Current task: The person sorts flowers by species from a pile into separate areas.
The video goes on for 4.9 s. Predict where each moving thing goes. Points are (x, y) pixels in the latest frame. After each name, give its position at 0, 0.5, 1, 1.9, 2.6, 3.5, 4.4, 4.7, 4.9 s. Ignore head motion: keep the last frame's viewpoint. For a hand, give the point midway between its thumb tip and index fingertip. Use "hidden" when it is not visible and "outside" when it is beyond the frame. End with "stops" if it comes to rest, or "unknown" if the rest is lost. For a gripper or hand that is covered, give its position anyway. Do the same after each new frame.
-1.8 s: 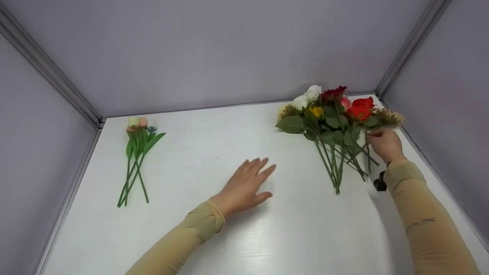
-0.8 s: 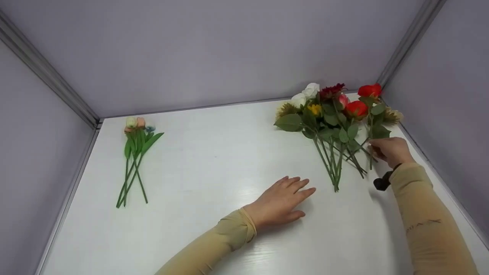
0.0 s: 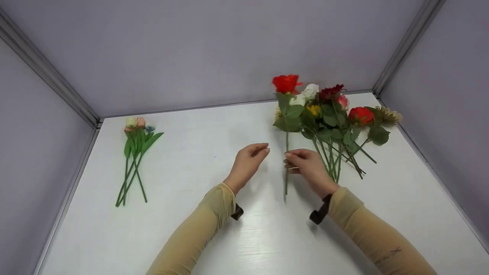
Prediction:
red rose: (287, 124) (248, 135) (249, 135) (225, 132) (196, 135) (196, 138) (190, 135) stops
left hand: (269, 147) (255, 147) (256, 149) (231, 151) (196, 150) (194, 155) (197, 140) (232, 142) (262, 157)
right hand: (287, 152) (253, 168) (251, 180) (243, 171) (229, 169) (233, 175) (261, 156) (298, 141) (324, 137)

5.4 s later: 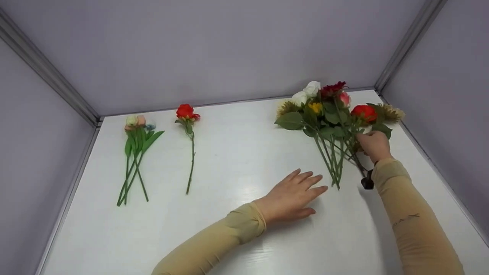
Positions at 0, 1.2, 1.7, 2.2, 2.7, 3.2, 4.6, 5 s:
red rose with large leaves: (352, 136) (358, 124) (291, 127) (260, 129) (259, 131) (254, 133) (196, 138) (197, 137)
left hand: (319, 197) (311, 184) (280, 173) (263, 177) (262, 177) (257, 175) (195, 164) (195, 164)
right hand: (359, 138) (354, 128) (292, 132) (262, 134) (264, 138) (257, 140) (226, 154) (229, 154)

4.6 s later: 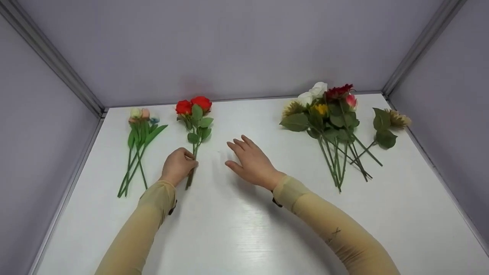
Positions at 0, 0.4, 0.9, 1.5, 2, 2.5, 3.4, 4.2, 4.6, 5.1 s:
short-stemmed beige dahlia: (384, 136) (384, 136) (384, 136) (384, 136) (383, 134) (383, 134) (393, 123) (297, 112) (277, 122) (275, 124)
left hand: (197, 159) (197, 160) (199, 154) (271, 167) (318, 201) (319, 207) (318, 204) (285, 163) (274, 167) (274, 172)
right hand: (228, 152) (232, 152) (252, 145) (331, 125) (370, 145) (367, 149) (384, 138) (294, 132) (275, 141) (274, 138)

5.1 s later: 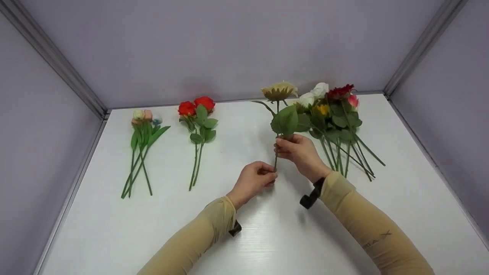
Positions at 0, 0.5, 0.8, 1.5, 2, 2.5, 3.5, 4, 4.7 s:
short-stemmed beige dahlia: (278, 125) (275, 125) (259, 118) (257, 129) stops
left hand: (277, 172) (273, 165) (261, 155) (258, 156) (259, 156) (281, 157) unknown
right hand: (276, 139) (272, 138) (270, 137) (273, 147) (282, 145) (323, 133) (336, 144) (333, 142) (303, 136)

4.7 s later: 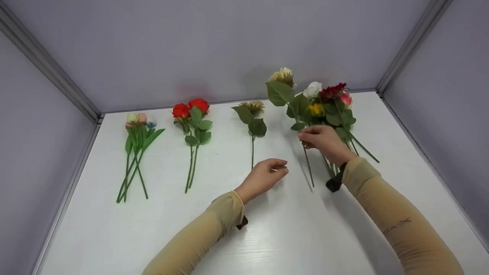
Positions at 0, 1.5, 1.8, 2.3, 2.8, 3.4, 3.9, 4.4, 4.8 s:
long-stemmed beige dahlia: (295, 115) (268, 127) (264, 123) (258, 125) stops
left hand: (288, 166) (264, 174) (258, 163) (255, 162) (255, 163) (275, 155) (330, 190) (335, 202) (331, 200)
right hand: (298, 135) (267, 140) (267, 134) (274, 136) (280, 136) (332, 121) (351, 130) stops

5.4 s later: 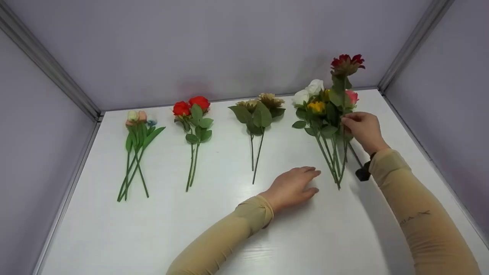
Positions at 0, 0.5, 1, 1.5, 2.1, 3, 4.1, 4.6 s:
dark red dahlia: (344, 99) (298, 99) (266, 110) (261, 116) (262, 122) (264, 130) stops
left hand: (317, 179) (287, 158) (269, 163) (264, 164) (264, 165) (264, 166) (326, 187) (327, 194)
right hand: (341, 117) (296, 120) (266, 130) (260, 135) (261, 138) (269, 144) (348, 140) (346, 147)

